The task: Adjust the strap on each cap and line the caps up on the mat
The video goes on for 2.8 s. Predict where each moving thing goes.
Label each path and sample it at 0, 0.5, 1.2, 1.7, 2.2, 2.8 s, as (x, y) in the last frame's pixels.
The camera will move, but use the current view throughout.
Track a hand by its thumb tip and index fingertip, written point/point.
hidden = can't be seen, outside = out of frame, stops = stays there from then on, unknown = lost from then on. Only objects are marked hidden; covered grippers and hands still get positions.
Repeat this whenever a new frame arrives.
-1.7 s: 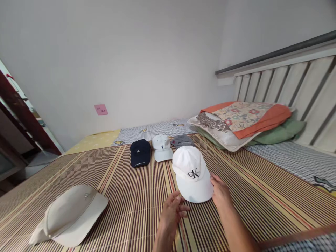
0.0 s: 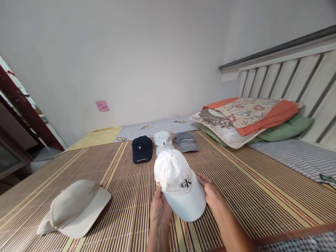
white cap with black CK logo: (179, 183) (192, 170) (198, 175) (201, 176) stops
left hand: (160, 182)/(162, 175) (166, 183)/(171, 178) (168, 186)/(171, 183) (177, 189)/(179, 189) (146, 211)/(144, 201) (135, 220)/(136, 206)
right hand: (194, 176)/(193, 173) (208, 172)/(208, 169) (217, 176)/(217, 172) (227, 177)/(225, 173) unknown

